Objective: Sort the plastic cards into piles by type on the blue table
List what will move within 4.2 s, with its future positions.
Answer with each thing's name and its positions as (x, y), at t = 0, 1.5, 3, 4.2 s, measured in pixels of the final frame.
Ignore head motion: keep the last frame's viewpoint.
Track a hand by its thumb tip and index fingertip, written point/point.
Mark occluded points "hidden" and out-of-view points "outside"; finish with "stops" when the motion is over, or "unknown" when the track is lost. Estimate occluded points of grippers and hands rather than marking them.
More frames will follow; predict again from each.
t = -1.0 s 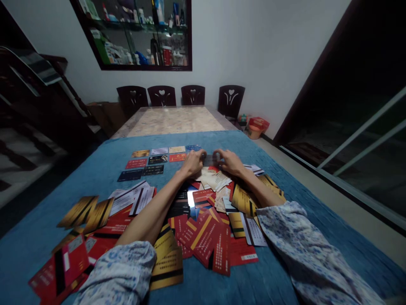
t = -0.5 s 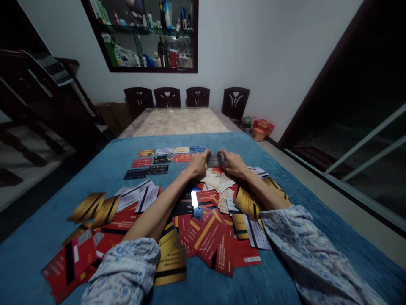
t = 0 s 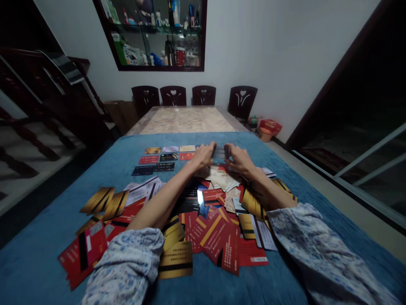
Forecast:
silver card: (219, 155) (174, 149) (170, 149) (170, 150)
left hand: (208, 158)/(214, 149) (168, 155)/(174, 149) (163, 154)/(166, 154) (164, 153)/(169, 150)
right hand: (227, 159)/(223, 148) (183, 153)/(181, 148) (177, 152)/(176, 150) (176, 151)/(175, 148)

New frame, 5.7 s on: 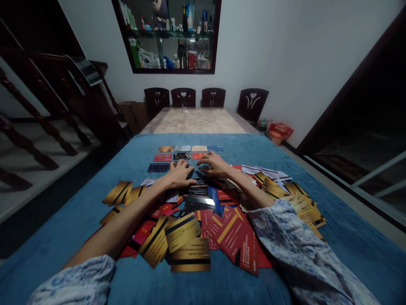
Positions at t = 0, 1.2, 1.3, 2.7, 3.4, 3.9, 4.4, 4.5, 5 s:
black card: (198, 182) (197, 180) (196, 179) (194, 170) (194, 168) (192, 166) (182, 160) (181, 160) (177, 163)
left hand: (196, 182)/(195, 173) (192, 184)/(193, 182) (191, 181)/(193, 180) (183, 172)/(189, 166) (189, 177)/(189, 166) (184, 172)/(189, 161) (174, 167)/(179, 156) (173, 167)/(178, 156) (170, 169)/(174, 161)
right hand: (200, 171)/(196, 167) (200, 182)/(198, 179) (200, 179)/(199, 180) (203, 174)/(195, 164) (203, 176)/(196, 163) (198, 172)/(196, 160) (189, 167)/(187, 157) (187, 167)/(186, 157) (185, 169)/(182, 161)

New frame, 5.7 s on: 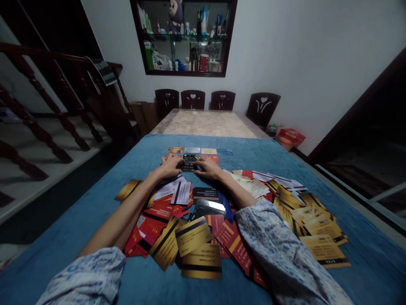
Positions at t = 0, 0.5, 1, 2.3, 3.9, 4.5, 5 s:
gold card: (131, 188) (131, 188) (131, 188) hidden (143, 179) (150, 177) (148, 174)
left hand: (179, 171)/(185, 166) (179, 171)/(185, 166) (180, 171)/(185, 165) (168, 162)/(173, 163) (148, 184)/(146, 184) (150, 179)/(153, 181) (145, 177)/(151, 175)
right hand: (194, 173)/(192, 165) (195, 172)/(191, 167) (197, 171)/(193, 168) (191, 169)/(187, 168) (155, 184)/(153, 182) (158, 180)/(155, 176) (161, 174)/(157, 171)

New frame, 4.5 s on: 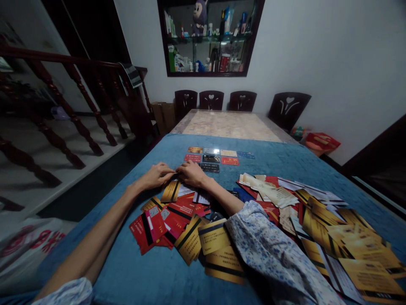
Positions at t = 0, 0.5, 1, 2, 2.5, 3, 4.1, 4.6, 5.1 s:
gold card: (175, 173) (173, 170) (173, 171) (177, 159) (185, 150) (191, 147) (195, 149) stops
left hand: (173, 175)/(175, 177) (168, 172)/(173, 171) (166, 174)/(171, 166) (171, 166)/(175, 153) (177, 157)/(184, 148) (184, 153)/(189, 147) (187, 153)/(190, 153) (187, 153)/(191, 153) (187, 152)/(192, 148)
right hand: (180, 176)/(176, 173) (182, 171)/(179, 168) (183, 173)/(176, 165) (187, 166)/(182, 153) (192, 156)/(191, 149) (198, 153)/(197, 147) (201, 153)/(199, 150) (201, 153)/(198, 151) (200, 152)/(198, 147)

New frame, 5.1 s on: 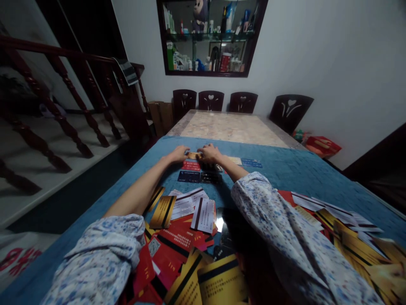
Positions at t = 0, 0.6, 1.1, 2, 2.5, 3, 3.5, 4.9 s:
white card with black stripe: (203, 214) (203, 214) (203, 214) (210, 214) (207, 212) (208, 209) (213, 202) (218, 188)
left hand: (185, 158)/(190, 153) (186, 163)/(190, 158) (186, 180)/(195, 177) (199, 214)/(213, 205) (197, 214)/(209, 204) (198, 212)/(207, 202) (203, 206)/(213, 201) (205, 193)/(213, 181)
right hand: (200, 159)/(197, 152) (198, 164)/(192, 158) (204, 182)/(197, 180) (216, 202)/(211, 200) (207, 225)/(209, 204) (205, 224)/(207, 201) (218, 209)/(214, 199) (229, 192)/(223, 181)

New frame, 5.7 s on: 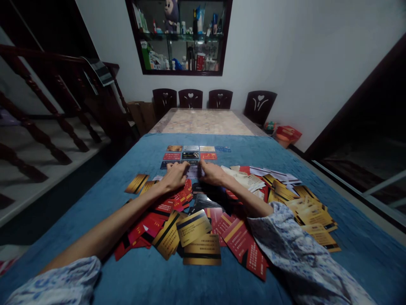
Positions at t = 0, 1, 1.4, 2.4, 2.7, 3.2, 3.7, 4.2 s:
white card with black stripe: (193, 171) (194, 163) (193, 152) (190, 146) stops
left hand: (183, 175)/(190, 168) (187, 171)/(191, 159) (186, 158)/(190, 151) unknown
right hand: (201, 179)/(199, 167) (202, 170)/(201, 160) (200, 158)/(199, 150) (196, 151)/(194, 147) stops

